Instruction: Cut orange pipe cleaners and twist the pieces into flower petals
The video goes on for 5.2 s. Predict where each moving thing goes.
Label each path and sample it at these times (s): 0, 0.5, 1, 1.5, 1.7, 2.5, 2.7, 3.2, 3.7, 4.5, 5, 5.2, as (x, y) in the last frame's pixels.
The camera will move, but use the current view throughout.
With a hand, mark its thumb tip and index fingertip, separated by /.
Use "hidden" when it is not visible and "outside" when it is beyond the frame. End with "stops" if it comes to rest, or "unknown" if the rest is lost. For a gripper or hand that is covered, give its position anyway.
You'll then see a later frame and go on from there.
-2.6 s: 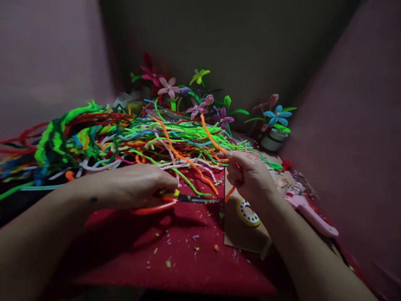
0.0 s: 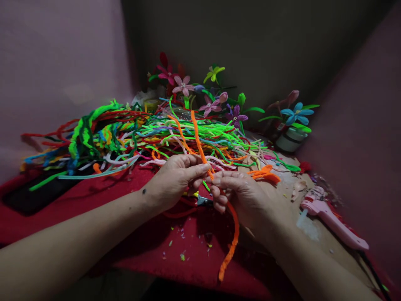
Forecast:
scissors with red and yellow handles: (199, 200) (199, 200) (199, 201) (200, 160) (203, 164) (205, 163) (206, 162) (202, 156) (202, 156) (204, 162) stops
long orange pipe cleaner: (222, 193) (225, 181) (229, 175) (244, 169) (243, 170) (243, 172) (244, 173) (243, 170) stops
left hand: (213, 166)/(209, 174) (194, 188)/(192, 188) (190, 198)/(191, 198) (187, 168)/(200, 162) (184, 168)/(201, 159) (188, 163)/(197, 160) (188, 165)/(200, 160) (183, 162)/(198, 150) (182, 163)/(198, 151) (183, 163)/(199, 160) (182, 165)/(202, 157) (180, 163)/(202, 158)
right hand: (212, 181)/(212, 184) (216, 175)/(220, 180) (223, 170)/(227, 174) (237, 162)/(238, 166) (236, 163)/(236, 165) (234, 162)/(236, 163) (235, 163)/(238, 165) (234, 161)/(241, 166) (235, 162)/(242, 168) (237, 167)/(244, 171) (239, 168)/(249, 170) (240, 166)/(247, 169)

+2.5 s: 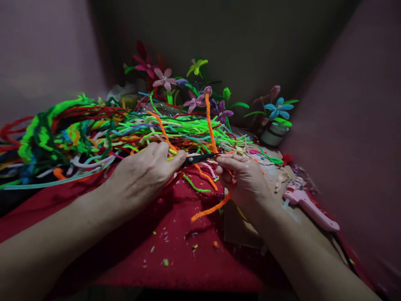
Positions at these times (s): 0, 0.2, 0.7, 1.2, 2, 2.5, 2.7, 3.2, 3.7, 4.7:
scissors with red and yellow handles: (187, 161) (188, 161) (184, 154) (184, 154) (186, 161) (186, 161) (186, 161) (185, 159) (181, 195) (180, 196)
long orange pipe cleaner: (227, 169) (228, 169) (227, 167) (227, 166) (227, 165) (226, 164) (226, 164) (225, 161) (218, 167) (209, 218)
left hand: (168, 163)/(180, 159) (168, 165)/(183, 159) (164, 162)/(181, 148) (163, 163)/(181, 150) (163, 163)/(182, 159) (162, 165)/(185, 155) (161, 163)/(185, 156) (165, 162)/(182, 154) (188, 180)/(193, 174) (193, 161)/(188, 167)
right hand: (217, 159)/(219, 160) (218, 160)/(221, 161) (218, 158)/(224, 163) (218, 159)/(225, 164) (220, 164)/(228, 168) (222, 164)/(233, 167) (223, 163)/(230, 165) (222, 158)/(231, 162) (211, 162)/(221, 168) (186, 184)/(187, 186)

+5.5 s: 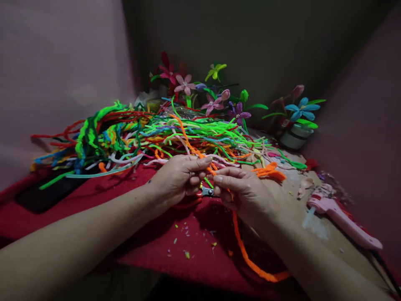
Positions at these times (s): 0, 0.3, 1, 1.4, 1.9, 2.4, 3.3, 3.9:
scissors with red and yellow handles: (203, 191) (203, 191) (204, 191) (193, 143) (203, 157) (205, 157) stops
long orange pipe cleaner: (239, 238) (238, 235) (242, 221) (244, 210) (247, 209) stops
left hand: (214, 158)/(204, 173) (207, 155)/(198, 165) (194, 190)/(190, 195) (187, 159)/(178, 158) (182, 160)/(186, 166) (185, 158)/(186, 165) (180, 163)/(185, 165) (186, 162)/(189, 164)
right hand: (213, 177)/(214, 179) (217, 174)/(221, 177) (228, 167)/(232, 168) (239, 158)/(237, 156) (239, 159)/(242, 159) (239, 161)/(240, 159) (242, 159)/(244, 158) (239, 159)/(240, 161)

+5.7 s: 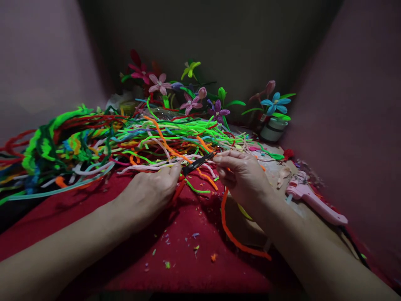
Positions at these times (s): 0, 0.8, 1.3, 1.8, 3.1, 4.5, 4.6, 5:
scissors with red and yellow handles: (185, 171) (183, 164) (184, 166) (174, 156) (149, 139) (155, 150) (155, 151) (154, 147)
long orange pipe cleaner: (223, 207) (225, 204) (229, 206) (228, 202) (206, 234) (187, 186) (187, 186) (225, 239)
left hand: (166, 179)/(175, 177) (161, 170)/(169, 173) (163, 172)/(169, 176) (184, 172)/(179, 170) (181, 163)/(168, 162) (178, 167)/(164, 173) (178, 167)/(164, 174) (182, 169)/(163, 171)
right hand: (215, 160)/(219, 161) (212, 161)/(218, 165) (216, 162)/(225, 164) (214, 157)/(218, 158) (190, 183)/(181, 189) (200, 193)/(194, 203) (199, 193)/(194, 202) (191, 189)/(188, 199)

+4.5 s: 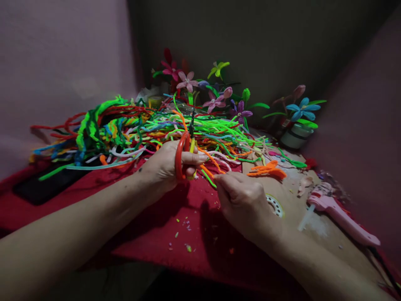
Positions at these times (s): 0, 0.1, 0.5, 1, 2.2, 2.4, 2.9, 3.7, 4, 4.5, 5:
scissors with red and yellow handles: (190, 140) (190, 140) (190, 137) (191, 136) (207, 156) (207, 156) (206, 156) (206, 156) (205, 157) (201, 146) (206, 153)
long orange pipe cleaner: (213, 177) (212, 177) (251, 231) (239, 220) (247, 200) (246, 201) (246, 201) (251, 201) (251, 201) (250, 196) (250, 195)
left hand: (208, 158)/(195, 162) (208, 158)/(195, 163) (212, 161)/(195, 160) (214, 159)/(197, 154) (188, 156)/(191, 158) (187, 154)/(191, 157) (187, 155)/(190, 157) (186, 155)/(191, 158) (185, 158)/(191, 160) (187, 154)/(187, 152) (187, 156)/(192, 159)
right hand: (223, 186)/(216, 195) (222, 186)/(216, 195) (215, 181)/(212, 190) (211, 176)/(214, 185) (237, 160)/(236, 160) (235, 160)/(235, 156) (235, 159)/(239, 160) (239, 159)/(243, 158) (240, 160)/(245, 159) (243, 152)/(245, 155) (242, 150)/(244, 154)

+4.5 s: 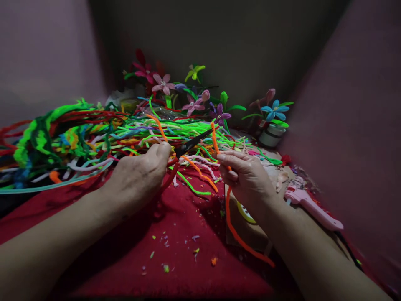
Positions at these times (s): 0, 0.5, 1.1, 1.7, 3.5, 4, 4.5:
scissors with red and yellow handles: (178, 152) (184, 160) (183, 160) (183, 163) (187, 170) (192, 172) (161, 137)
long orange pipe cleaner: (227, 202) (228, 201) (230, 202) (233, 204) (237, 204) (235, 202) (228, 211)
left hand: (161, 163)/(162, 160) (162, 165)/(168, 167) (162, 164)/(167, 168) (161, 162)/(166, 165) (171, 176)/(179, 170) (190, 188)/(181, 192) (181, 154)/(172, 166)
right hand: (218, 157)/(220, 159) (217, 155)/(219, 158) (217, 160)/(215, 160) (218, 161)/(217, 165) (222, 161)/(220, 164) (223, 155)/(226, 161) (208, 166)/(213, 177)

